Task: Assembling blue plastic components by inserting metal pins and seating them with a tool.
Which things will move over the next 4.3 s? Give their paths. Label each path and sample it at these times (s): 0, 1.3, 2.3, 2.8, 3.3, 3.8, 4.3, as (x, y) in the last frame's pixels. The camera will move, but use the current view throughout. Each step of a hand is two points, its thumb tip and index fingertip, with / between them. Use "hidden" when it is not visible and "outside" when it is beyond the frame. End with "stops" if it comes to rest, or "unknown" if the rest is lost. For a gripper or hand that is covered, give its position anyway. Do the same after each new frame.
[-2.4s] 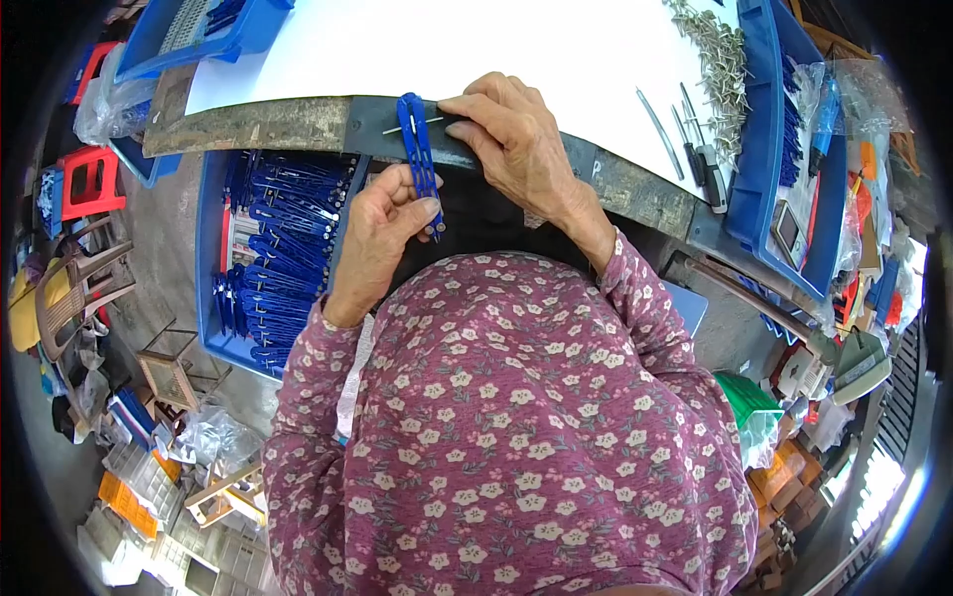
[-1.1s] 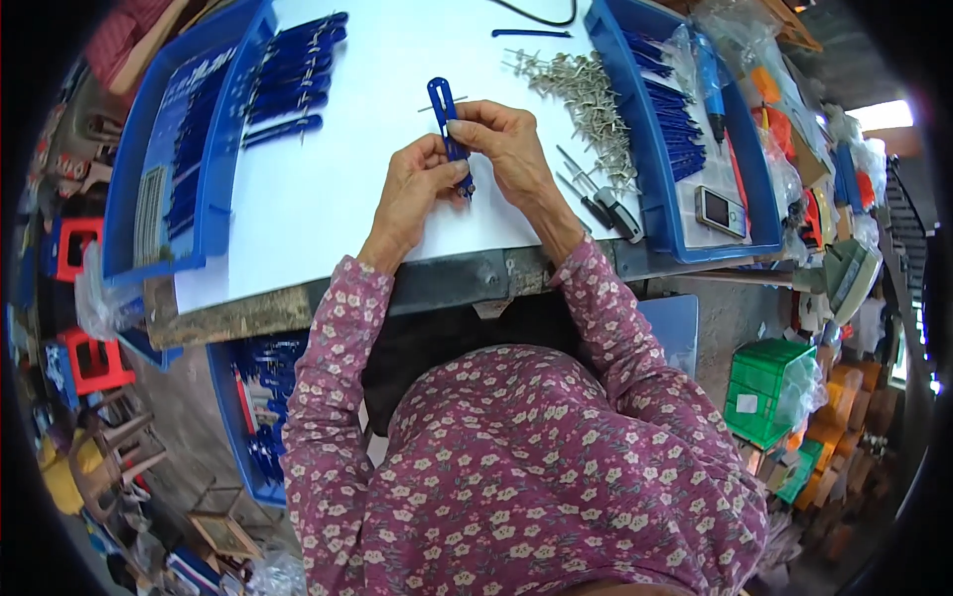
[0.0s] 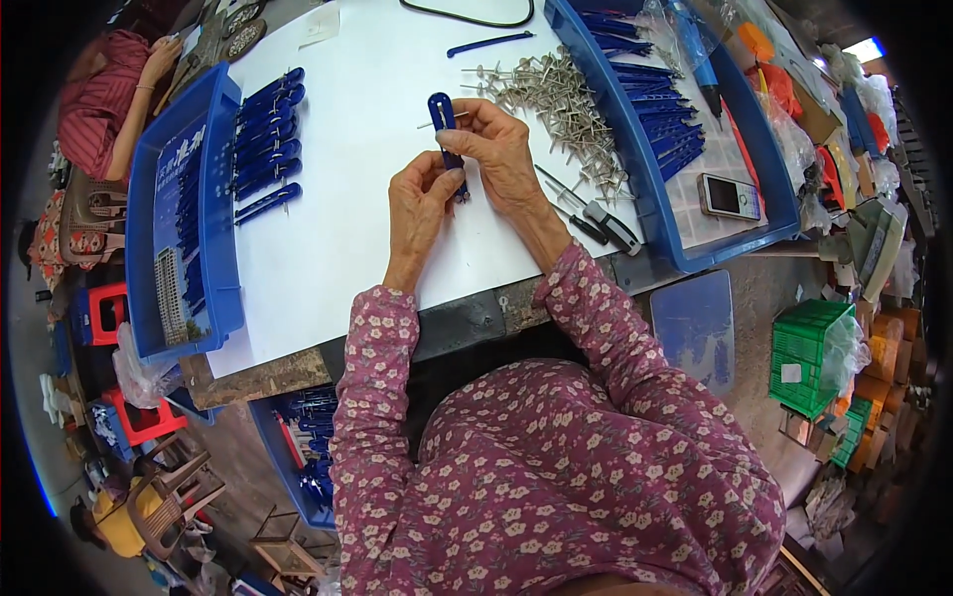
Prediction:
blue plastic assembly with metal pin: (450, 146) (429, 144) (379, 130) (369, 132) (373, 138) (378, 140) (407, 139)
left hand: (458, 172)/(461, 169) (434, 164)/(441, 159) (387, 148)/(396, 139) (379, 148)/(386, 139) (379, 149)/(389, 142) (384, 150)/(395, 143) (402, 156)/(415, 148)
right hand: (445, 134)/(443, 117) (440, 136)/(433, 115) (440, 149)/(429, 124) (437, 151)/(426, 134) (436, 153)/(426, 138) (435, 154)/(425, 140) (443, 124)/(432, 122)

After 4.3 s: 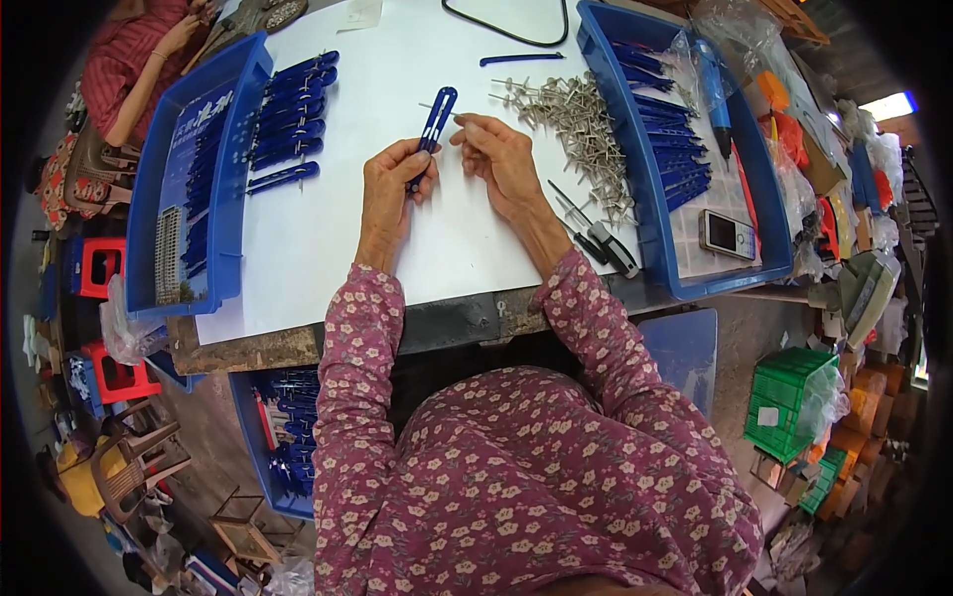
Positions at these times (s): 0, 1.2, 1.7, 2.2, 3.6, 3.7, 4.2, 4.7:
blue plastic assembly with metal pin: (430, 137) (429, 133) (451, 144) (446, 143) (444, 142) (443, 142) (446, 146) (451, 150)
left hand: (424, 153)/(436, 147) (428, 153)/(439, 143) (455, 166)/(461, 160) (453, 164)/(461, 156) (448, 158)/(458, 155) (447, 158)/(457, 155) (446, 160)/(455, 159) (441, 175)/(450, 176)
right hand: (467, 129)/(457, 125) (432, 117)/(436, 102) (441, 111)/(446, 129) (452, 120)/(448, 110) (442, 125)/(441, 118) (441, 127)/(439, 119) (445, 125)/(442, 111) (456, 124)/(454, 115)

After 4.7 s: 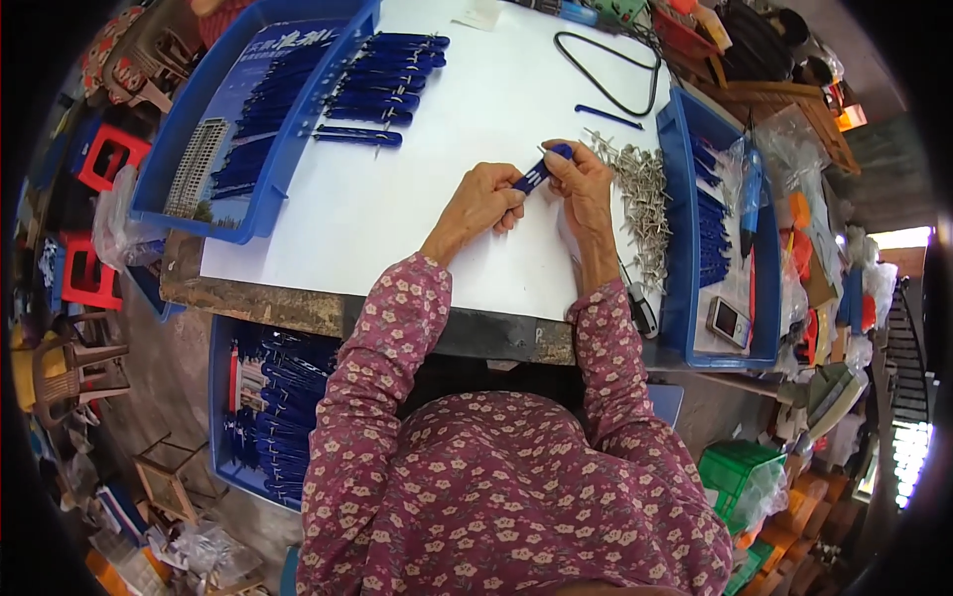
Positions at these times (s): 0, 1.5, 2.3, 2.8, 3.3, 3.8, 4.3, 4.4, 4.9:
blue plastic assembly with metal pin: (535, 176) (350, 138) (342, 131) stops
left hand: (517, 195)/(523, 199) (360, 163)/(356, 148) (241, 173)/(246, 168) (225, 180)/(234, 161) (235, 164)/(241, 143) (238, 93)/(235, 69) (504, 176)/(518, 164) (506, 176)/(524, 166) (505, 165)/(527, 156)
right hand: (549, 155)/(545, 145) (371, 142)/(381, 129) (452, 203)/(447, 192) (481, 257)/(480, 244) (609, 294)/(612, 287) (640, 268)/(642, 257) (636, 251)/(634, 237) (630, 241)/(630, 230) (628, 220)/(629, 211)

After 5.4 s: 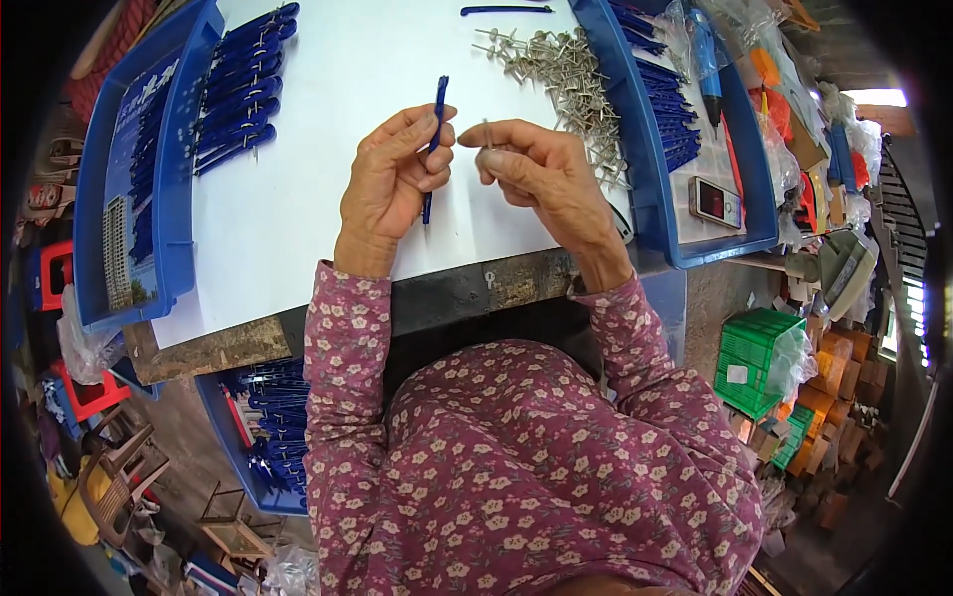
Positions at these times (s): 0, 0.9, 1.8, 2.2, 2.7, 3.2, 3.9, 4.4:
metal pin with disc: (487, 146) (452, 132) (471, 147) (474, 153) stops
left hand: (425, 118)/(446, 112) (431, 124)/(448, 118) (463, 143)/(459, 132) (467, 150)/(464, 138) (463, 154)/(463, 151) stops
right hand: (490, 148)/(469, 141) (462, 138)/(447, 152) (474, 157)/(459, 155) (473, 171)/(468, 157) (478, 171)/(475, 156) (476, 171)/(479, 161) (472, 171)/(471, 159) (468, 167)/(468, 153)

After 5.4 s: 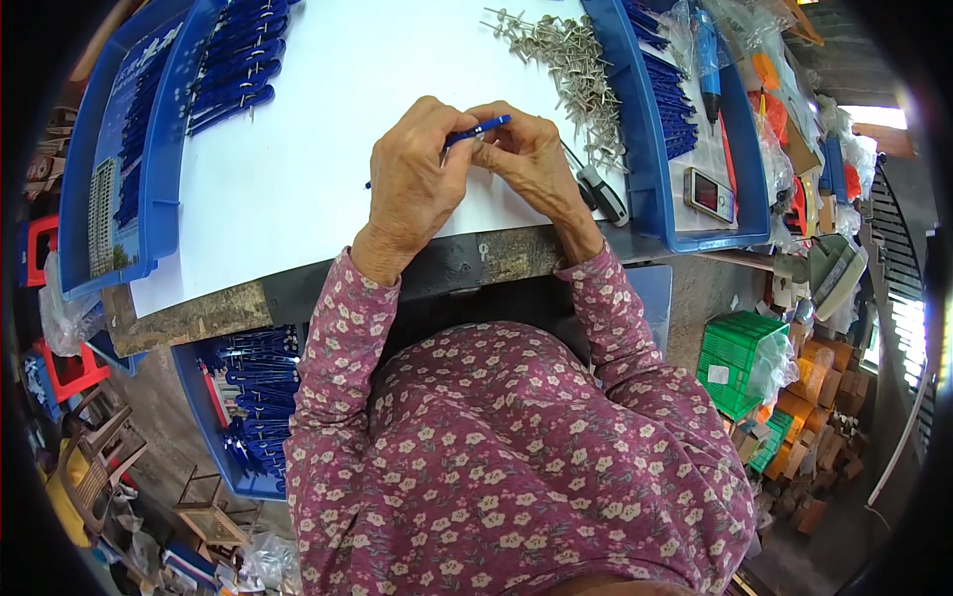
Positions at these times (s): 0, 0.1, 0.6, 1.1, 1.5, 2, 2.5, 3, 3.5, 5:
blue plastic hooked arm: (445, 145) (437, 143) (454, 132) (442, 136) (432, 137) (423, 138) (422, 139) (437, 131) stops
metal pin with disc: (481, 139) (480, 136) (479, 143) (475, 113) (459, 105) (431, 89) (431, 86) (449, 79) (457, 90) (453, 88)
blue plastic slotted arm: hidden hidden hidden hidden (658, 157) (662, 163) (662, 160) (724, 124) (504, 109) (484, 118)
left hand: (468, 140)/(468, 130) (464, 141)/(462, 130) (468, 135)/(467, 132) (460, 105)/(459, 109) (439, 104)/(450, 97) (407, 92)/(428, 86) (406, 94)/(440, 81) (419, 85)/(454, 71) (455, 94)/(460, 88) (456, 89)/(467, 79)
right hand: (468, 151)/(468, 129) (471, 155)/(468, 135) (489, 154)/(486, 143) (661, 163)/(657, 156) (674, 161)/(670, 146) (673, 171)/(672, 159) (673, 175)/(672, 162) (717, 126)/(729, 99) (516, 90)/(485, 79) (491, 100)/(472, 78)

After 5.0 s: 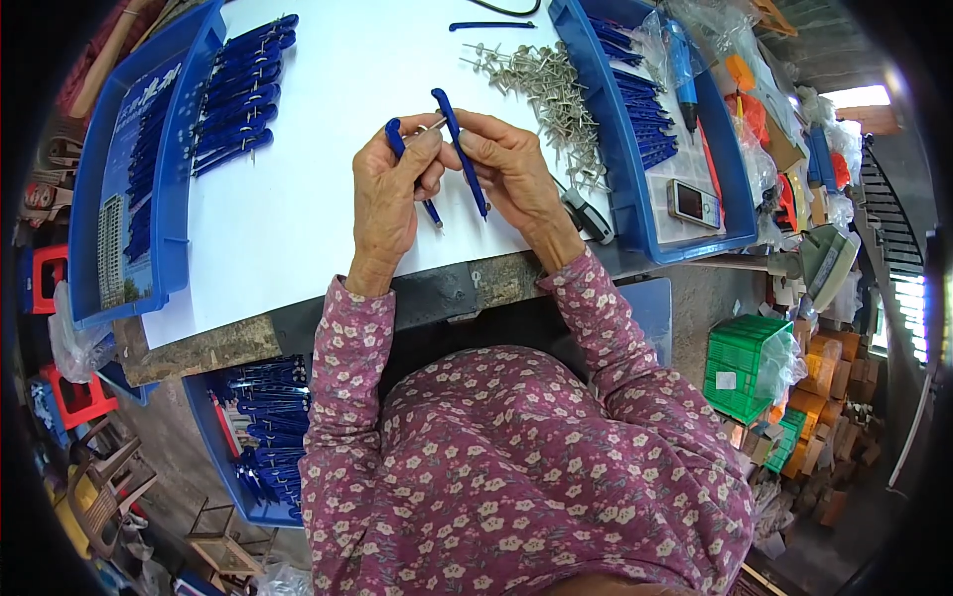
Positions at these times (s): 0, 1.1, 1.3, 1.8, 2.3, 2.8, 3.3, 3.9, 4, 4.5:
blue plastic hooked arm: (415, 174) (412, 183) (417, 182) (405, 157) (403, 150) (407, 173) (412, 173) (417, 162) (414, 132) (443, 135)
metal pin with disc: (429, 130) (435, 135) (443, 134) (434, 138) (431, 126) hidden hidden hidden hidden (465, 129)
blue plastic slotted arm: (462, 153) (466, 157) (471, 148) (474, 145) (485, 160) (478, 161) (475, 161) (509, 165) (525, 137) (484, 89)
left hand: (430, 131)/(442, 120) (431, 135)/(444, 127) (442, 131)/(450, 129) (458, 131)/(457, 134) (458, 119)/(456, 122) (449, 123)/(457, 121) (447, 124)/(454, 119) (467, 121)/(473, 127) (474, 120)/(475, 130) (484, 131)/(479, 140)
right hand: (465, 138)/(448, 117) (467, 129)/(456, 124) (472, 126)/(463, 120) (479, 122)/(471, 122) (477, 119)/(459, 104) (473, 134)/(456, 106) (482, 140)/(471, 96) (504, 126)/(480, 100) (502, 122)/(480, 103) (491, 105)/(466, 104)

